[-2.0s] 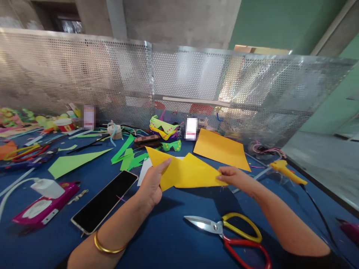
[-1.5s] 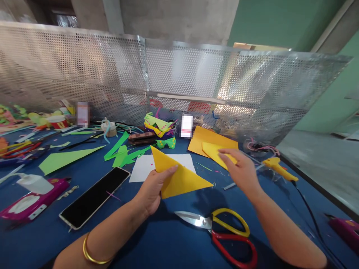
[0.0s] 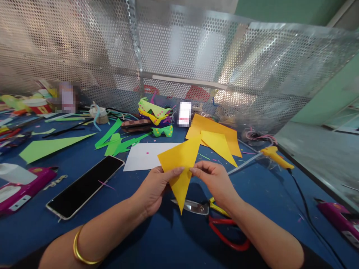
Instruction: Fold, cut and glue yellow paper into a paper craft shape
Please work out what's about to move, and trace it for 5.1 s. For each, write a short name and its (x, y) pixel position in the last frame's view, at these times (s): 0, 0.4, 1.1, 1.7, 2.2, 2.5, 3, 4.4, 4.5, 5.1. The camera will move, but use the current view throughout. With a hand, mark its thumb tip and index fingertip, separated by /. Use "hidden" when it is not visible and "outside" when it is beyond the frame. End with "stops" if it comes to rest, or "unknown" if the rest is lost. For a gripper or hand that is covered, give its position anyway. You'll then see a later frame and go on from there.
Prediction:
folded yellow paper triangle: (181, 166) (181, 181) (174, 170) (157, 155) (164, 157) (167, 161) (172, 166) (165, 162) (165, 163) (170, 166)
scissors with red and yellow handles: (212, 214) (212, 214) (212, 214) (212, 214) (212, 214) (212, 214) (212, 214) (209, 175) (210, 177) (206, 184)
left hand: (185, 167)/(184, 163) (183, 167)/(183, 168) (177, 165)/(177, 164) (163, 151)/(162, 148) (168, 154)/(168, 151) (170, 156)/(171, 153) (177, 161)/(177, 159) (168, 156)/(168, 154) (169, 157)/(170, 155) (175, 162)/(176, 159)
right hand: (190, 168)/(190, 172) (192, 174)/(197, 182) (205, 164)/(209, 177) (236, 225)/(206, 199) (196, 171)/(199, 173) (197, 174)/(198, 185) (205, 179)/(205, 189) (203, 189)/(201, 165) (203, 191)/(201, 167) (201, 193)/(199, 169)

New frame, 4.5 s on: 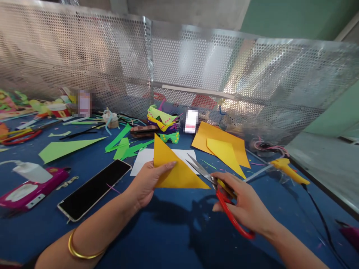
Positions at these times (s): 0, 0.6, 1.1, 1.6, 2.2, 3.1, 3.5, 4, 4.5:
folded yellow paper triangle: (173, 170) (178, 174) (178, 175) (177, 176) (181, 179) (188, 191) (189, 190) (191, 193) (194, 193)
scissors with red and yellow handles: (219, 188) (215, 194) (216, 195) (221, 189) (223, 183) (234, 194) stops
left hand: (178, 164)/(178, 162) (183, 169)/(184, 167) (182, 171)/(184, 168) (182, 171)/(182, 169) (186, 173)/(186, 176) (194, 182)/(194, 187) (194, 182)/(194, 184) (186, 171)/(193, 179) (185, 167)/(194, 174)
right hand: (211, 202)/(209, 177) (209, 204)/(207, 178) (208, 203)/(206, 178) (211, 192)/(211, 175) (223, 183)/(228, 184) (189, 171)/(194, 176) (193, 171)/(196, 177) (191, 170)/(195, 168) (196, 167)/(199, 174)

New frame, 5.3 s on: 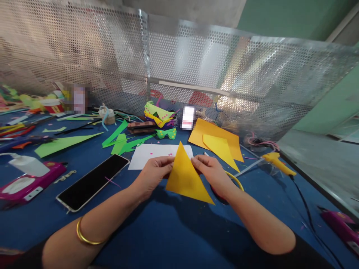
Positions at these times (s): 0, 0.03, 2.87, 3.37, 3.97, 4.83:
folded yellow paper triangle: (186, 179) (185, 176) (166, 151) (186, 195) (186, 206) (185, 200)
left hand: (184, 166)/(185, 162) (183, 165)/(184, 160) (162, 141)/(159, 148) (178, 165)/(177, 170) (176, 227)/(179, 226) (175, 209)/(170, 219)
right hand: (191, 158)/(193, 171) (189, 161)/(193, 174) (211, 159)/(211, 159) (204, 227)/(190, 210) (201, 231)/(188, 221) (195, 212)/(199, 207)

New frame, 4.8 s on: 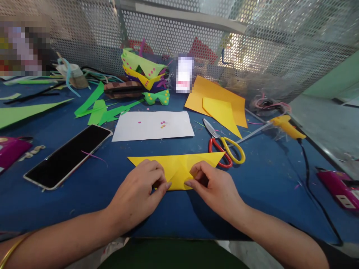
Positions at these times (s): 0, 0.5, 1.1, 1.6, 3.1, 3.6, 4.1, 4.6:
folded yellow paper triangle: (177, 170) (178, 171) (177, 170) (178, 169) (178, 171) (178, 172) (177, 174) (169, 143)
left hand: (167, 180)/(161, 190) (167, 180)/(160, 190) (168, 180)/(158, 191) (169, 192)/(183, 190) (168, 194)/(176, 185) (178, 215)/(178, 188) (159, 207)/(162, 190) (152, 63)/(162, 90)
right hand: (189, 181)/(193, 176) (189, 181)/(193, 172) (191, 180)/(194, 173) (191, 180)/(195, 173) (178, 218)/(177, 192) (196, 209)/(197, 187) (201, 196)/(193, 188) (211, 148)/(208, 154)

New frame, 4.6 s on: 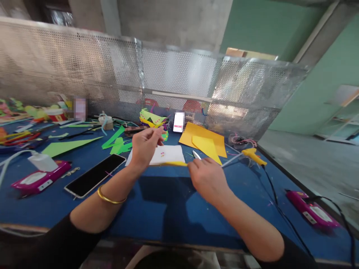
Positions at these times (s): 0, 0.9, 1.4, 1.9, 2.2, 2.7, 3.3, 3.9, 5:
folded yellow paper triangle: (167, 164) (182, 142) (183, 145) (181, 142) (186, 145) (187, 144) (177, 160) (178, 165) (177, 164)
left hand: (162, 127)/(165, 135) (180, 151)/(179, 158) (181, 154)/(179, 159) (176, 148)/(174, 153) (181, 151)/(179, 158) (171, 145)/(173, 152) (185, 158)/(183, 159) stops
right hand: (193, 167)/(192, 172) (183, 155)/(183, 156) (185, 155)/(183, 159) (191, 151)/(189, 157) (187, 154)/(187, 154) (192, 150)/(192, 152) (185, 162)/(184, 160) (183, 162)/(182, 158) (189, 154)/(193, 160)

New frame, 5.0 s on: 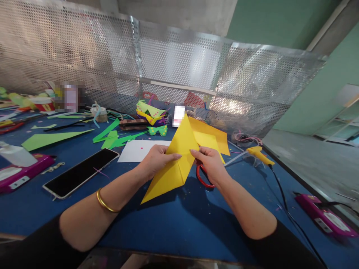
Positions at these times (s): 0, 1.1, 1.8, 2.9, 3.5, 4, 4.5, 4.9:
folded yellow paper triangle: (175, 161) (188, 136) (170, 133) (156, 122) (161, 127) (162, 132) (163, 134) (164, 134)
scissors with red and yellow handles: (205, 174) (205, 174) (202, 166) (190, 170) (187, 176) stops
left hand: (183, 156)/(181, 157) (184, 151)/(179, 167) (172, 143)/(167, 140) (162, 134)/(157, 129) (167, 141)/(163, 138) (170, 143)/(167, 140) stops
right hand: (189, 151)/(194, 158) (200, 142)/(203, 152) (210, 174)/(206, 167) (186, 169)/(184, 164) (178, 177)/(179, 176) (180, 176)/(177, 170) (179, 176)/(177, 171) (183, 174)/(177, 170)

